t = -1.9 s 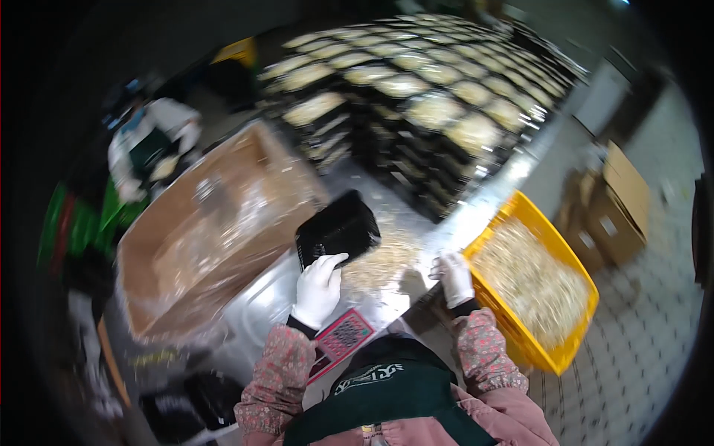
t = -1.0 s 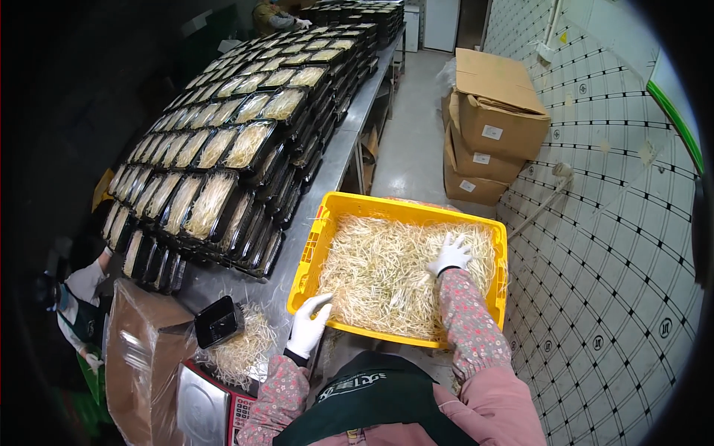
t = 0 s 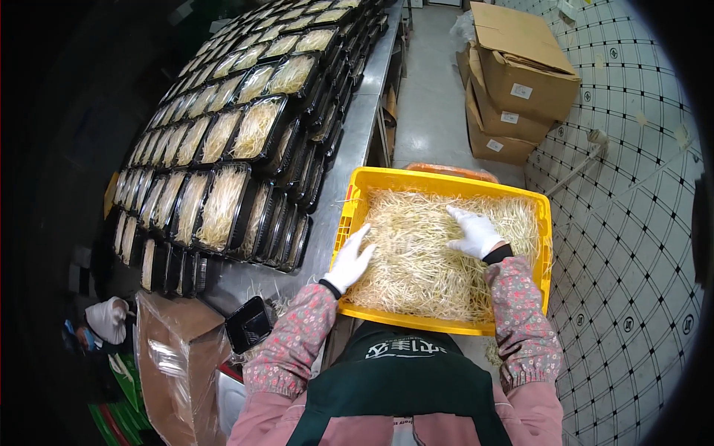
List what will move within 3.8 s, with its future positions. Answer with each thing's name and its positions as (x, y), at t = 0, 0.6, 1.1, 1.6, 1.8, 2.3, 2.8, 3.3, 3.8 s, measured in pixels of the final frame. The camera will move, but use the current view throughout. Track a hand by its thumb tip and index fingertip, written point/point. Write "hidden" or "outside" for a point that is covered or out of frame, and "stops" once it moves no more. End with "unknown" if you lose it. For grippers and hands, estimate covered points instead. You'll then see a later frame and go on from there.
bunch of bean sprouts: (415, 236) (402, 216) (402, 277) (443, 231) (396, 258) (415, 264) (389, 259) (375, 279) (383, 262)
left hand: (373, 250)/(367, 226) (393, 224)/(380, 201) (388, 294)/(385, 249) (375, 292)/(387, 272) (387, 301)/(406, 267) (398, 278)/(393, 258) (379, 285)/(368, 255) (332, 281)/(338, 269) (228, 338)/(214, 340)
right hand: (445, 249)/(444, 208) (407, 230)/(417, 204) (418, 285)/(419, 252) (456, 245)/(460, 223) (415, 271)/(410, 236) (442, 268)/(441, 259) (422, 259)/(407, 238) (390, 303)/(387, 249) (399, 268)/(397, 232)

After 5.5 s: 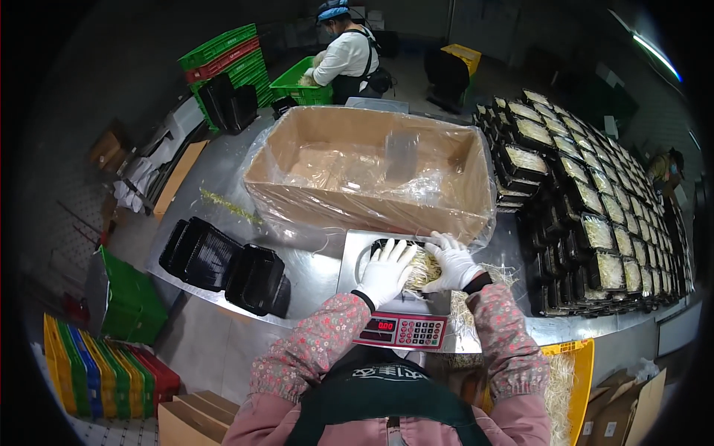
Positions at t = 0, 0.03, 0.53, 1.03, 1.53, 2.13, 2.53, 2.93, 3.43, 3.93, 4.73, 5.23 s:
black plastic tray: (406, 266) (408, 267) (408, 266) (414, 260) (410, 265) (408, 268) (412, 264) (419, 259) (407, 265) stops
clear plastic lid: hidden hidden hidden hidden hidden hidden (445, 177) (483, 196) (413, 258) (420, 263) stops
left hand: (411, 270)/(412, 246) (410, 270)/(412, 247) (404, 266)/(399, 238) (425, 283)/(417, 234) (421, 282)/(411, 249) (425, 289)/(416, 251) (420, 284)/(417, 247) (373, 228)/(369, 213) (371, 235)/(364, 226) (352, 229)/(347, 217) (371, 246)/(368, 241) (370, 271)/(361, 267)
right hand: (427, 286)/(425, 247) (436, 287)/(434, 248) (482, 266)/(480, 265) (440, 256)/(456, 220) (408, 268)/(417, 243) (422, 220)/(427, 209) (450, 196)/(451, 190) (466, 214)/(460, 204) (402, 268)/(409, 242) (403, 261)/(405, 246) (428, 242)/(429, 240) (436, 272)/(443, 272)

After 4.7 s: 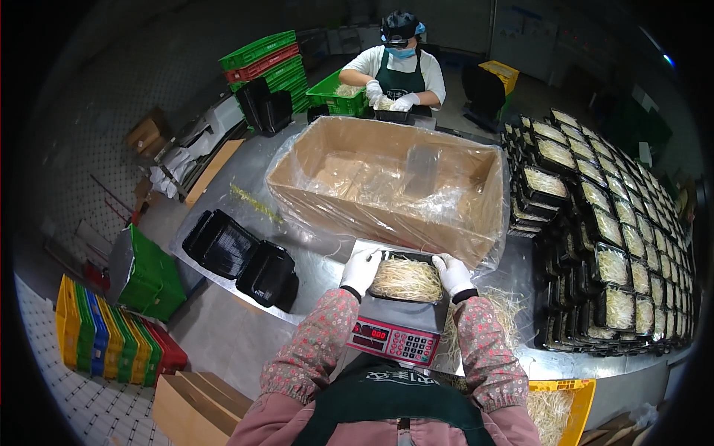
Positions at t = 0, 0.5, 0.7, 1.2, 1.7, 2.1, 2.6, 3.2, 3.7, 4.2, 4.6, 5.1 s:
black plastic tray: (407, 278) (407, 280) (415, 275) (480, 264) (561, 177) stops
clear plastic lid: (407, 275) (407, 278) (416, 272) (482, 261) (562, 175) stops
bunch of bean sprouts: (406, 280) (407, 281) (415, 276) (480, 266) (561, 176) stops
left hand: (379, 255)/(377, 250) (373, 279)/(368, 274) (378, 293)/(378, 287) (422, 259)/(423, 244) (366, 277)/(369, 269) (357, 286)/(358, 279) (351, 294)/(351, 287) (355, 294)/(357, 288) (351, 299)/(353, 291) (338, 292)/(328, 279) (275, 287)/(276, 287) (270, 286)/(268, 282)
right hand: (436, 258)/(439, 256) (439, 289)/(447, 289) (441, 298)/(450, 296) (488, 251)/(495, 245) (570, 189)/(567, 195) (527, 233)/(524, 234) (542, 217)/(539, 219) (520, 223)/(519, 227) (559, 190)/(558, 187) (559, 182)/(561, 172) (483, 223)/(491, 195) (405, 277)/(423, 253)

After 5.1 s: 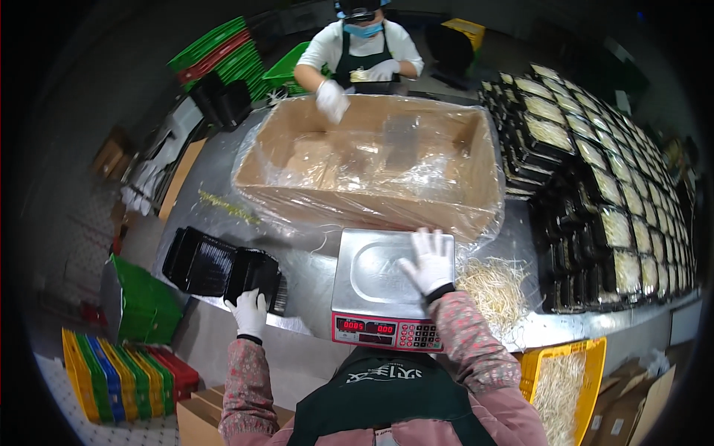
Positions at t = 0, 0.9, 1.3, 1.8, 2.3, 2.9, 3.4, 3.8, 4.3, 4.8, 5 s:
black plastic tray: (253, 278) (505, 267) stops
bunch of bean sprouts: hidden hidden (555, 444) (553, 444) (575, 396) (561, 391) (530, 390) (550, 406) (548, 394) (549, 401) (541, 384)
left hand: (260, 297)/(257, 292) (484, 279)/(490, 275) (553, 365)/(558, 363) (566, 367)/(568, 366) (575, 368)/(586, 355) (556, 385)/(567, 377) (517, 390)/(548, 375) (534, 386)/(549, 382) (540, 390)/(571, 388) (529, 382)/(542, 376) (527, 387)/(549, 374)
right hand: (402, 263)/(416, 233) (512, 402)/(530, 396) (547, 436)/outside (545, 445)/outside (563, 424)/(589, 410) (556, 405)/(565, 398) (509, 405)/(541, 397) (544, 426)/(551, 422) (522, 409)/(555, 398) (551, 425)/(556, 424) (537, 401)/(549, 388)

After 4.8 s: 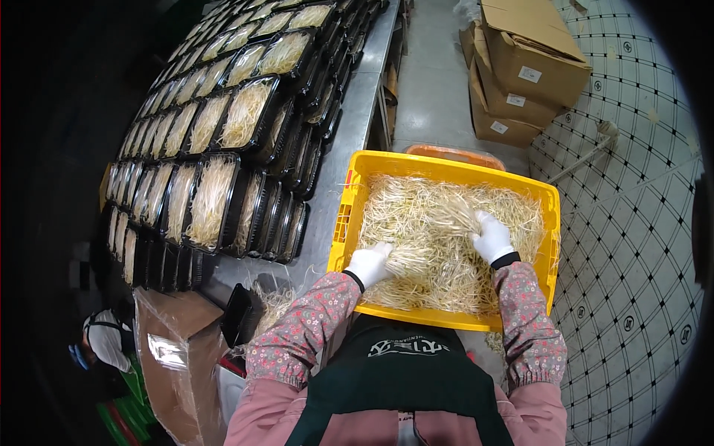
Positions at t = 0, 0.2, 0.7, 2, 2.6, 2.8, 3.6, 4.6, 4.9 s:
black plastic tray: (241, 314) (241, 314) (241, 314) (243, 308) (239, 379) (241, 381) (238, 391) stops
bunch of bean sprouts: (430, 240) (401, 251) (383, 271) (358, 240) (235, 393) (234, 382) (234, 391) (236, 389) (237, 382)
left hand: (391, 273)/(390, 249) (396, 278)/(390, 240) (345, 265)/(352, 252) (220, 334)/(210, 333) (238, 396)/(227, 390) (239, 397)/(215, 395) (239, 398)/(222, 393) (250, 393)/(222, 387) (247, 390)/(223, 388)
right hand: (471, 233)/(473, 221) (427, 252)/(417, 229) (393, 299)/(390, 239) (381, 256)/(359, 207) (238, 389)/(217, 389) (252, 390)/(229, 386) (225, 357)/(224, 351) (244, 375)/(216, 370) (240, 366)/(240, 361)

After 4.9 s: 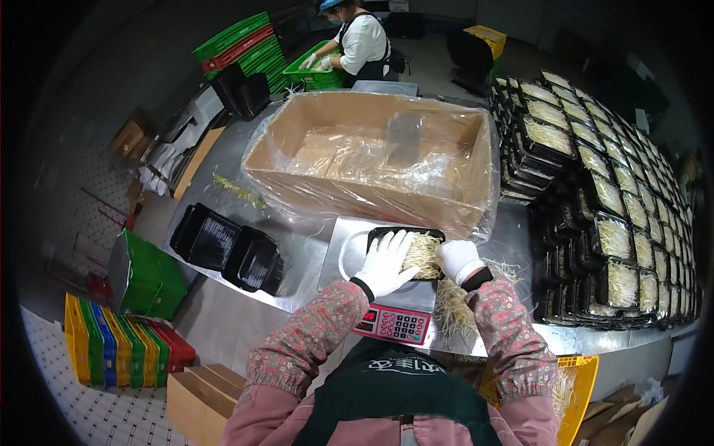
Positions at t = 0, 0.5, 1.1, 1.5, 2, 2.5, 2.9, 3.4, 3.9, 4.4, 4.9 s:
black plastic tray: (406, 254) (403, 254) (404, 260) (401, 256) (401, 256) (403, 257) (407, 258) (403, 258) (459, 296) (507, 219) (516, 215)
clear plastic lid: hidden hidden hidden hidden (438, 194) (400, 255) (405, 256) (403, 257) (463, 294) (507, 217) (516, 214)
bunch of bean sprouts: (417, 255) (412, 255) (415, 262) (402, 257) (402, 257) (404, 259) (407, 259) (403, 260) (459, 299) (507, 219) (516, 215)
left hand: (414, 270)/(407, 235) (399, 254)/(393, 229) (411, 260)/(407, 243) (378, 249)/(381, 233) (299, 211)/(333, 209) (376, 249)/(376, 235) (374, 239)/(377, 234) (372, 276)/(371, 273) (420, 274)/(421, 258) (361, 271)/(360, 259) (259, 282)/(253, 278)
right hand: (436, 258)/(440, 258) (480, 259)/(483, 245) (411, 209)/(420, 198) (427, 202)/(432, 191) (460, 169)/(452, 158) (445, 247)/(448, 231) (433, 231)/(433, 233) (438, 275)/(446, 271) (472, 287)/(476, 275) (510, 229)/(510, 232) (515, 250)/(518, 250)

